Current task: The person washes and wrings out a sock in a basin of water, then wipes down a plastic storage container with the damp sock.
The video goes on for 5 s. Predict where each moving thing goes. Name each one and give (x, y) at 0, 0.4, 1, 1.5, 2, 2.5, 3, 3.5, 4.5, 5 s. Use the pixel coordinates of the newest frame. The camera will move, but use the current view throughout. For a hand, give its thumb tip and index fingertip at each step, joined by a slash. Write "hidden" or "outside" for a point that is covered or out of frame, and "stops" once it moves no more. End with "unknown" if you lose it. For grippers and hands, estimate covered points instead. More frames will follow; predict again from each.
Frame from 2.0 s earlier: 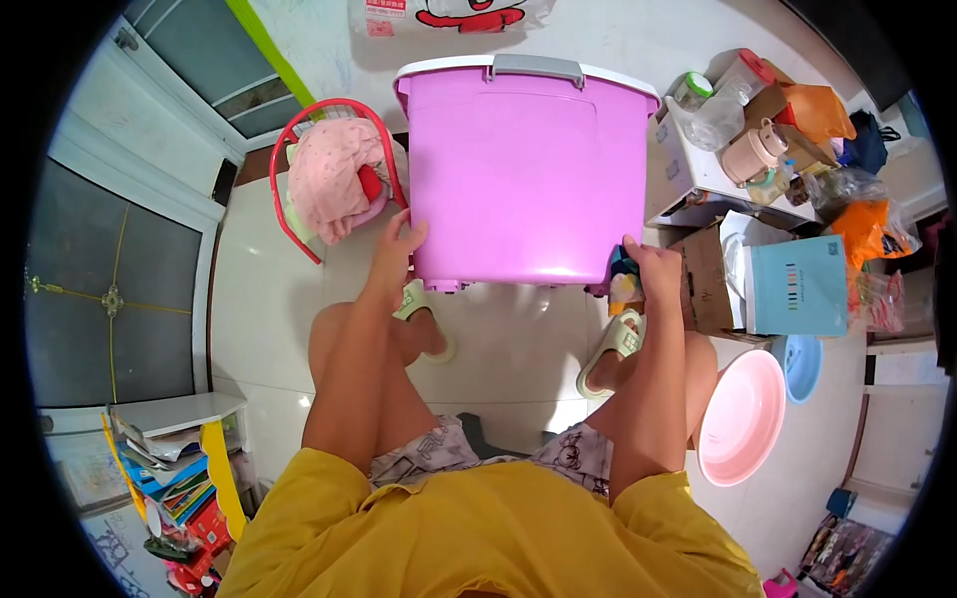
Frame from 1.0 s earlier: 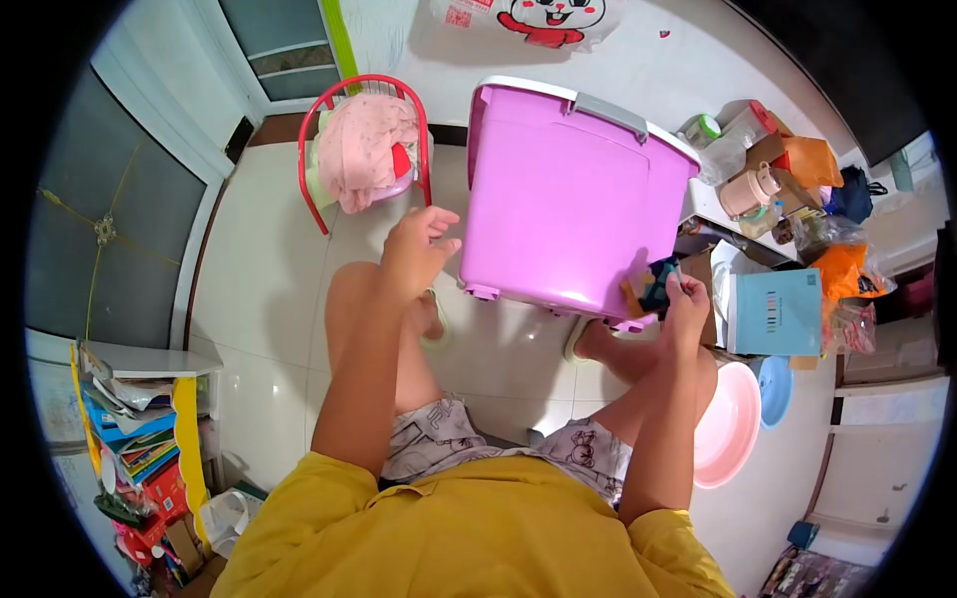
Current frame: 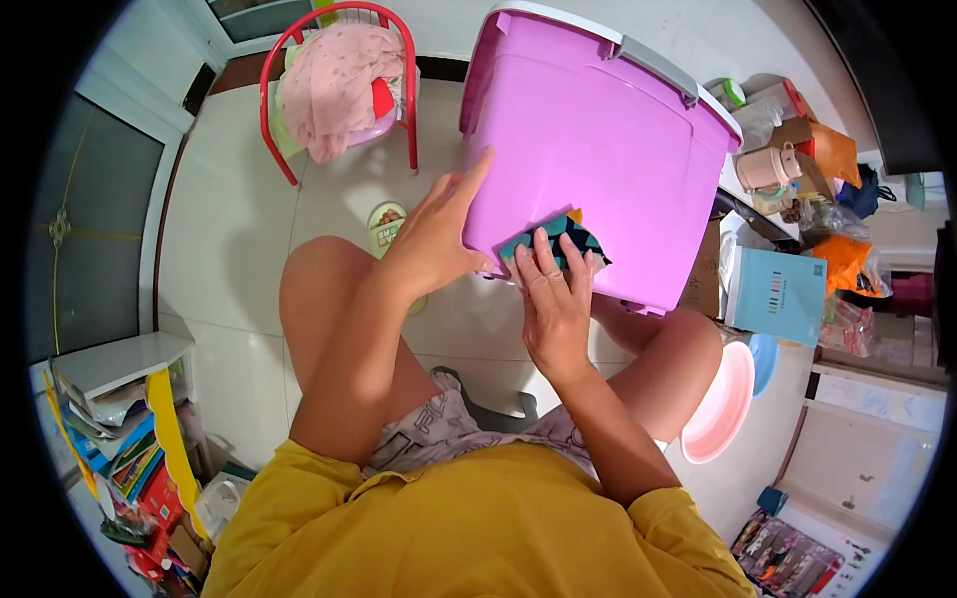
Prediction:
teal, black and orange patterned sock: (555, 244) (542, 235) (528, 199) (523, 197) (511, 224) (507, 197) (518, 177) (519, 239) (504, 252) (599, 230)
left hand: (485, 263)/(488, 148) (482, 260)/(491, 151) (474, 262)/(445, 188) (474, 260)/(463, 208) (471, 258)/(465, 212) (474, 259)/(461, 212) (452, 245)/(463, 207) (460, 197)/(466, 169) (490, 203)/(474, 166) (484, 199)/(478, 167)
right hand: (530, 282)/(520, 246) (529, 275)/(515, 239) (515, 244)/(500, 208) (512, 243)/(491, 209) (495, 269)/(481, 240) (497, 241)/(483, 210) (505, 212)/(492, 185) (519, 280)/(502, 261) (513, 277)/(489, 264) (582, 231)/(599, 205)

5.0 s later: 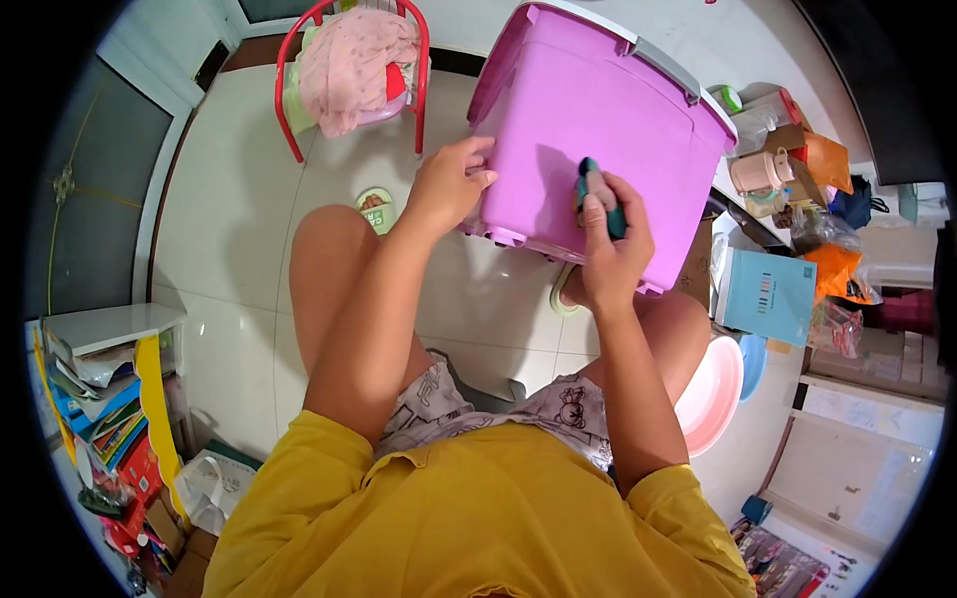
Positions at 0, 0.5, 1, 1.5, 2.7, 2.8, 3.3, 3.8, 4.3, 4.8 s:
teal, black and orange patterned sock: (600, 199) (524, 200) (526, 198) (511, 182) (520, 147) (519, 151) (519, 146) (508, 170) (511, 189) (522, 151)
left hand: (493, 169)/(488, 141) (495, 163)/(488, 138) (489, 157)/(491, 143) (479, 153)/(490, 143) (476, 209)/(518, 113) (487, 196)/(502, 92) (484, 221)/(481, 128) (479, 225)/(485, 125) (478, 226)/(485, 126) (480, 223)/(486, 118)
right hand: (584, 199)/(600, 176) (534, 216)/(524, 194) (520, 216)/(519, 195) (513, 211)/(500, 187) (525, 165)/(517, 144) (523, 179)/(512, 153) (507, 175)/(501, 141) (513, 199)/(495, 174) (511, 219)/(494, 194) (524, 177)/(515, 149)

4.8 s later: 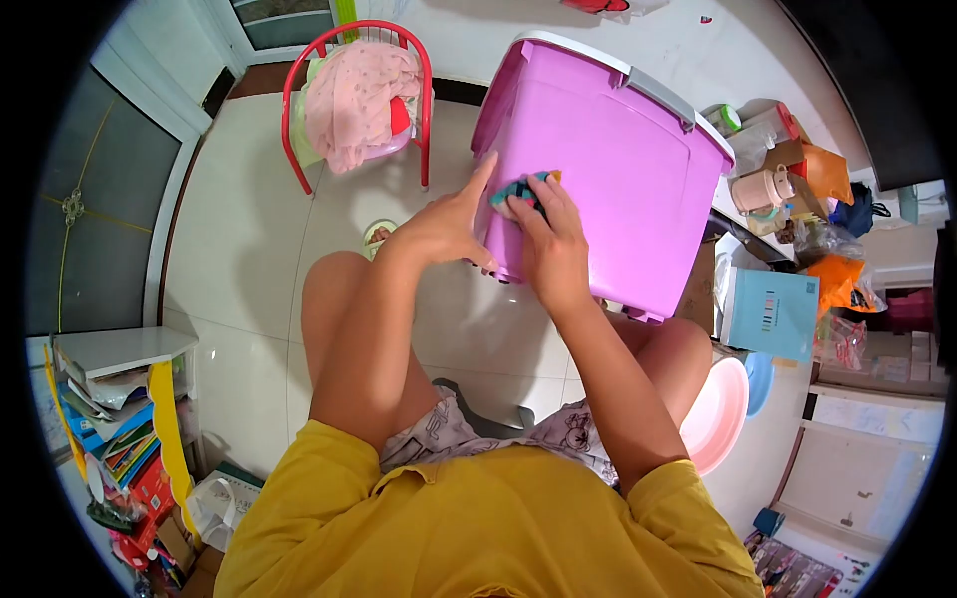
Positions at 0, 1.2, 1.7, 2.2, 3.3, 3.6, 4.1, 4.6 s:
teal, black and orange patterned sock: (523, 196) (528, 185) (521, 214) (522, 228) (532, 186) (524, 219) (524, 201) (522, 181)
left hand: (485, 266)/(488, 161) (499, 252)/(507, 141) (496, 247)/(506, 140) (492, 252)/(504, 143) (499, 252)/(500, 145) (493, 247)/(500, 145) (494, 245)/(487, 141) (484, 237)/(485, 140)
right hand: (525, 221)/(516, 195) (529, 213)/(523, 186) (524, 242)/(516, 216) (522, 261)/(510, 231) (525, 215)/(523, 186) (521, 244)/(513, 218) (512, 239)/(507, 199) (501, 228)/(500, 184)

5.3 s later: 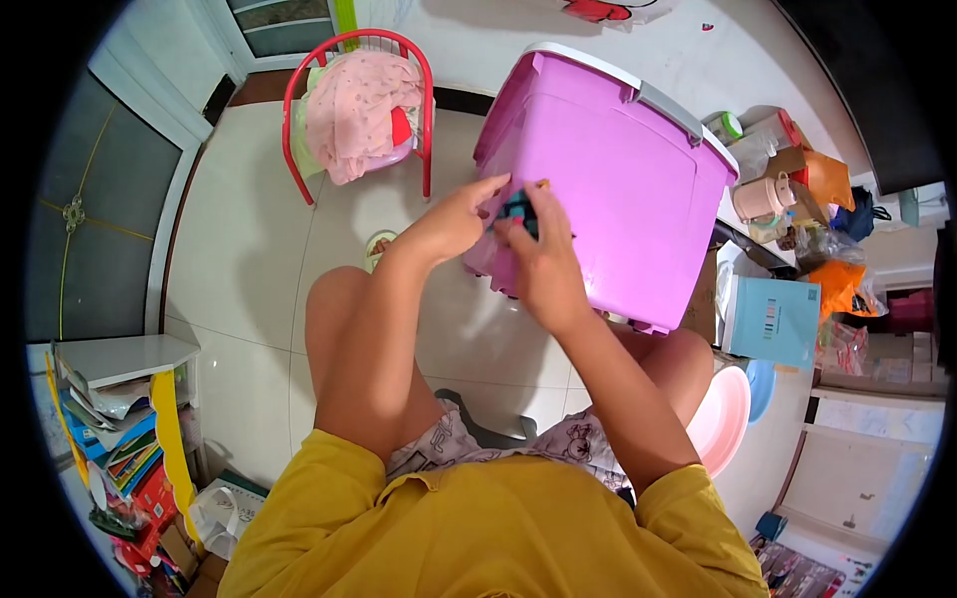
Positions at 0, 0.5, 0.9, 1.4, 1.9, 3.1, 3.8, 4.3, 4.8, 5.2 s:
teal, black and orange patterned sock: (522, 212) (516, 266) (526, 252) (540, 226) (548, 190) (554, 154) (548, 162) (543, 157) (536, 176) (538, 173)
left hand: (474, 220)/(508, 175) (515, 222)/(498, 171) (514, 217)/(504, 167) (512, 217)/(508, 151) (511, 231)/(502, 150) (523, 222)/(508, 133) (518, 216)/(508, 137) (517, 216)/(513, 130) stops
right hand: (522, 243)/(509, 221) (535, 298)/(520, 283) (532, 287)/(519, 261) (538, 254)/(532, 232) (540, 218)/(541, 193) (551, 180)/(551, 155) (538, 198)/(540, 162) (532, 192)/(525, 150) (529, 208)/(521, 173) (524, 212)/(520, 176)

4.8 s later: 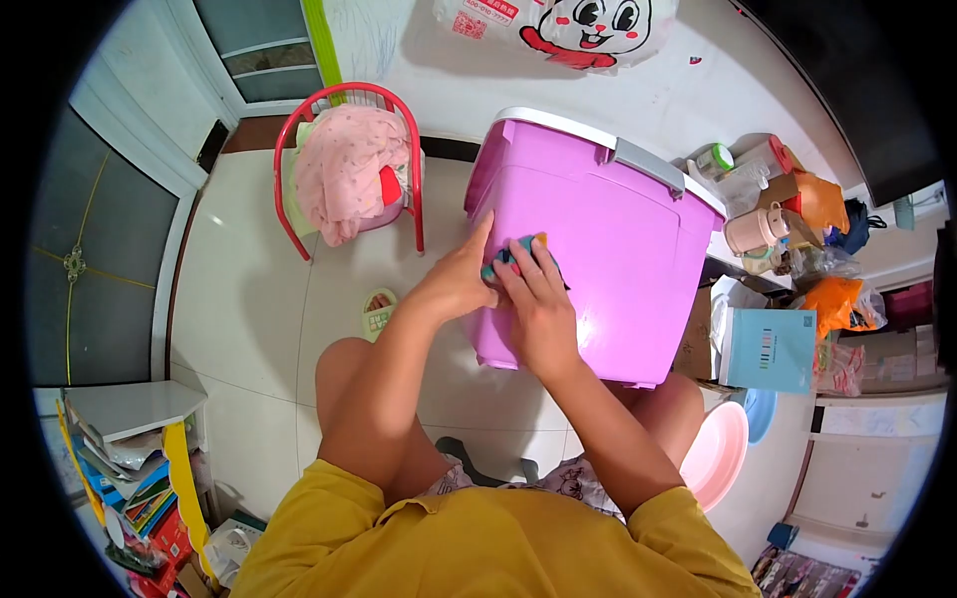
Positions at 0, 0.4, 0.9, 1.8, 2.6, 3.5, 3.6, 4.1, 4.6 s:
teal, black and orange patterned sock: (517, 260) (520, 255) (524, 222) (534, 253) (542, 216) (544, 211) (545, 222) (548, 200) (547, 196)
left hand: (492, 299)/(489, 206) (495, 297)/(492, 204) (497, 302)/(494, 213) (508, 288)/(495, 191) (509, 271)/(491, 184) (517, 255)/(503, 158) (514, 257)/(513, 163) (512, 243)/(511, 149) (514, 245)/(512, 152)
right hand: (512, 291)/(501, 259) (507, 294)/(501, 261) (512, 266)/(504, 227) (518, 294)/(523, 252) (539, 249)/(533, 215) (530, 253)/(538, 205) (527, 263)/(535, 217) (533, 237)/(540, 194) (527, 238)/(537, 190)

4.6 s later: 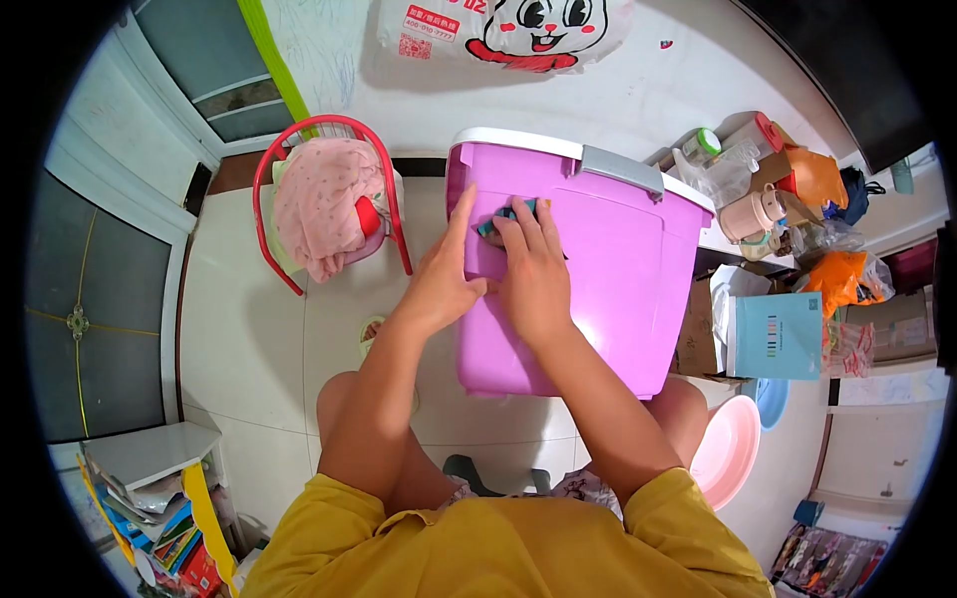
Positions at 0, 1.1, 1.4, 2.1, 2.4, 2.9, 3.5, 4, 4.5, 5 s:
teal, black and orange patterned sock: (513, 221) (485, 251) (511, 248) (506, 225) (506, 229) (498, 208) (493, 206) (523, 224) (510, 222) (510, 213)
left hand: (484, 277)/(469, 181) (481, 274)/(466, 181) (493, 274)/(456, 179) (497, 277)/(462, 181) (490, 271)/(460, 174) (480, 265)/(465, 177) (480, 265)/(466, 184) (499, 277)/(469, 180) (496, 260)/(471, 181) (492, 259)/(473, 169)
right hand: (498, 268)/(500, 218) (494, 273)/(486, 262) (511, 276)/(503, 258) (498, 252)/(491, 235) (498, 257)/(491, 241) (485, 239)/(480, 211) (484, 232)/(479, 218) (530, 202)/(542, 191) (529, 220)/(526, 186) (543, 202)/(545, 166)

